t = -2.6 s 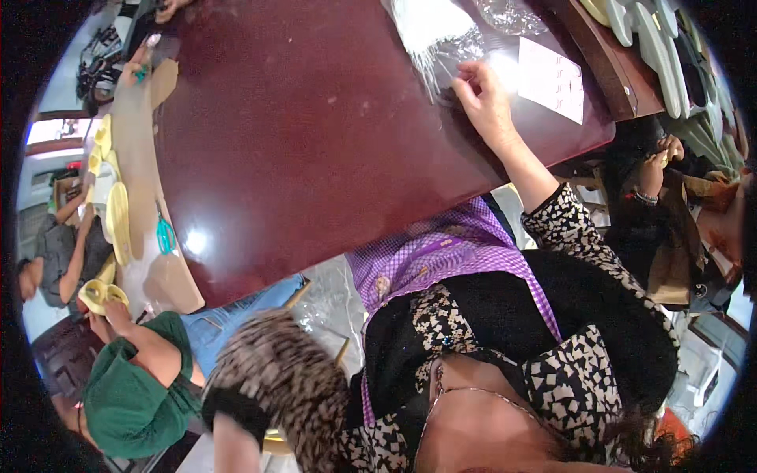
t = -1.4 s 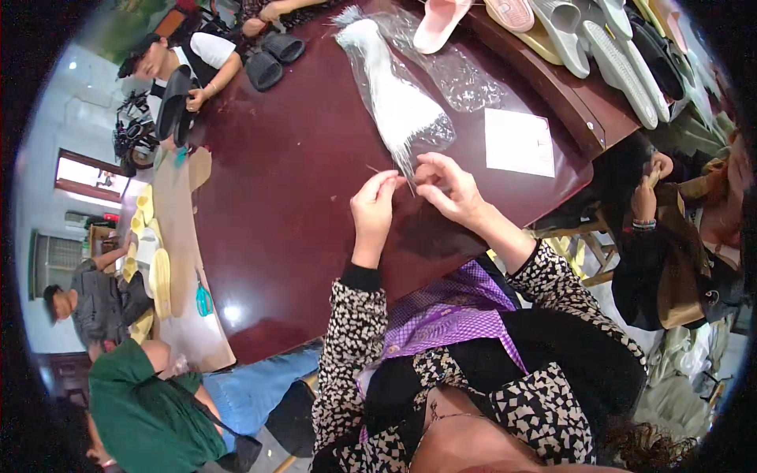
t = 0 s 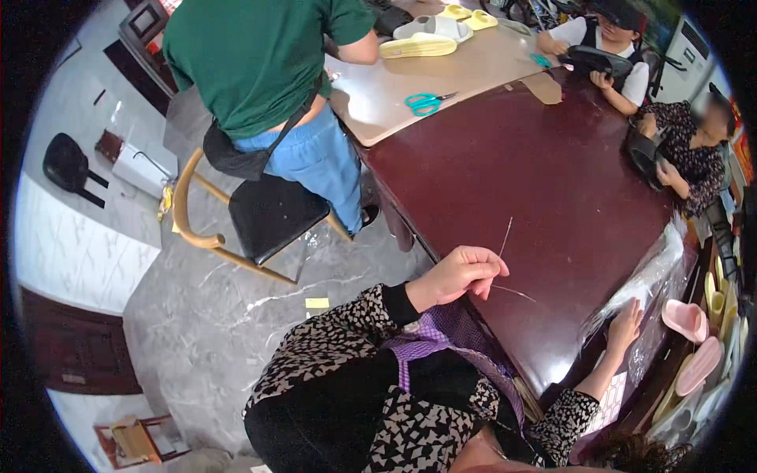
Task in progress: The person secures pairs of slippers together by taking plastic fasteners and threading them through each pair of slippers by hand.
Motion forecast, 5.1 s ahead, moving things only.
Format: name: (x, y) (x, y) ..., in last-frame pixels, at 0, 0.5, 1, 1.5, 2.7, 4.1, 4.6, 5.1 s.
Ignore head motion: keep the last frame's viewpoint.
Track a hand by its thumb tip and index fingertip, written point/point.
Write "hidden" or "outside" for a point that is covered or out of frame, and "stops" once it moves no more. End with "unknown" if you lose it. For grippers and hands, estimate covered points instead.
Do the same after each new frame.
thin white plastic fastener: (494, 270) (492, 269) (502, 265) (544, 272) (595, 272) (576, 283) (571, 281) (566, 281)
clear bag of white fasteners: (639, 287) (626, 302) (641, 288) stops
left hand: (496, 268)/(504, 275) (493, 260)/(502, 266) (502, 261)/(514, 264) (518, 292)/(531, 284) (479, 272)/(480, 271) (520, 216)/(512, 226) (508, 219)/(505, 230) (500, 222)/(497, 230)
right hand: (626, 314)/(635, 299) (618, 302)/(625, 288) (517, 294)/(515, 281) (540, 279)/(534, 274) (599, 270)/(596, 266) (586, 272)/(580, 267) (581, 268)/(576, 265) (577, 268)/(571, 266)

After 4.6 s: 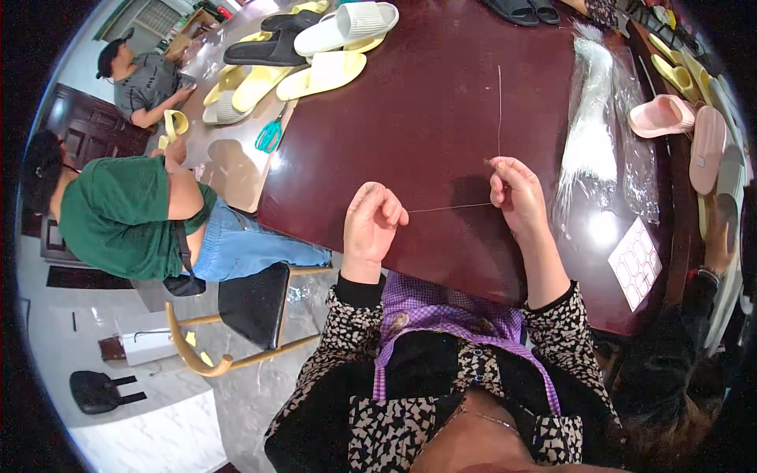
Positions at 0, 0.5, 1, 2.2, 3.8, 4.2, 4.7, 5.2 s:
thin white plastic fastener: (493, 187) (489, 190) (487, 195) (491, 173) (490, 171) (497, 175) (487, 165) (490, 168)
left hand: (375, 186)/(380, 199) (373, 194)/(376, 203) (366, 193)/(371, 200) (172, 438)/(123, 384) unknown

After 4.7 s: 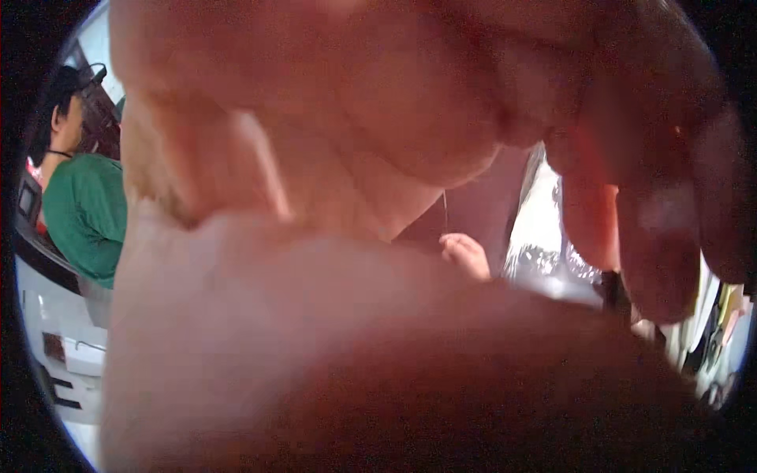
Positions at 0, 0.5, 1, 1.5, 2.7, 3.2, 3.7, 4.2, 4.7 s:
thin white plastic fastener: (446, 239) (448, 241) (453, 245) (459, 242) (460, 244) (458, 243) (460, 237) (476, 233) (469, 238)
yellow slipper, left foot: (170, 116) (170, 116) (170, 116) (170, 116) (170, 116) (309, 195) (385, 216) (428, 243) (416, 244)
yellow slipper, right foot: (208, 125) (208, 125) (208, 125) (208, 125) (208, 125) (321, 232) (425, 240) (463, 254) (463, 254)
left hand: (254, 192)/outside (264, 207)/(218, 47) (350, 175)/(343, 67) (443, 256)/(445, 248) (285, 254)/(276, 237) (287, 224)/(287, 212) (394, 222)/(385, 222) (440, 250)/(434, 250) (452, 290)/(457, 291)
right hand: (449, 239)/(445, 241) (449, 241)/(443, 243) (453, 239)/(448, 241) (462, 234)/(457, 233) (458, 237)/(456, 235) (455, 239)/(453, 236) (459, 235)/(458, 232) (473, 231)/(473, 229) (468, 231)/(466, 229)

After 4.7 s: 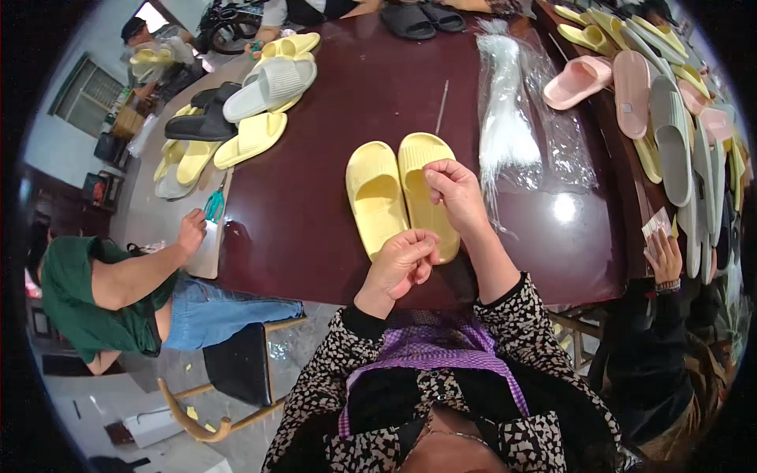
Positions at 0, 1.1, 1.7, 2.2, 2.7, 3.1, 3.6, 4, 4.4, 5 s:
thin white plastic fastener: (431, 180) (468, 264) (460, 260) (425, 205) (437, 176) (431, 158) (390, 145) (383, 148) (382, 148) (377, 140)
left hand: (429, 241)/(436, 240) (429, 302)/(434, 294) (424, 269)/(425, 263) (409, 214)/(407, 211) (408, 203)/(404, 204) (402, 199)/(401, 198) (402, 200)/(403, 197) (402, 199)/(403, 197) stops
right hand: (427, 173)/(426, 171) (469, 246)/(464, 243) (469, 242)/(471, 234) (437, 199)/(441, 191) (462, 147)/(464, 142) (445, 134)/(443, 130) (389, 134)/(389, 131) (378, 145)/(379, 144) (378, 144)/(378, 142) (374, 137)/(374, 135)

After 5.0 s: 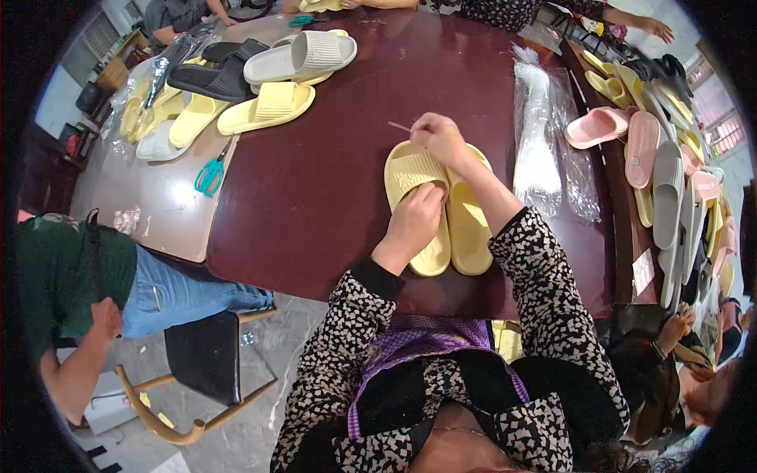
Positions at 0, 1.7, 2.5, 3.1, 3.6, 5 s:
thin white plastic fastener: (420, 140) (437, 177) (438, 180) (439, 181) (438, 182) (428, 165)
left hand: (437, 205)/(441, 196) (429, 175)/(431, 174) (429, 177)/(431, 175) (430, 178)/(431, 176) (430, 183)/(434, 179) (405, 163)/(406, 159)
right hand: (414, 135)/(412, 134) (448, 189)/(448, 188) (449, 189)/(448, 188) (449, 189)/(449, 188) (446, 192)/(445, 189) (489, 205)/(489, 199)

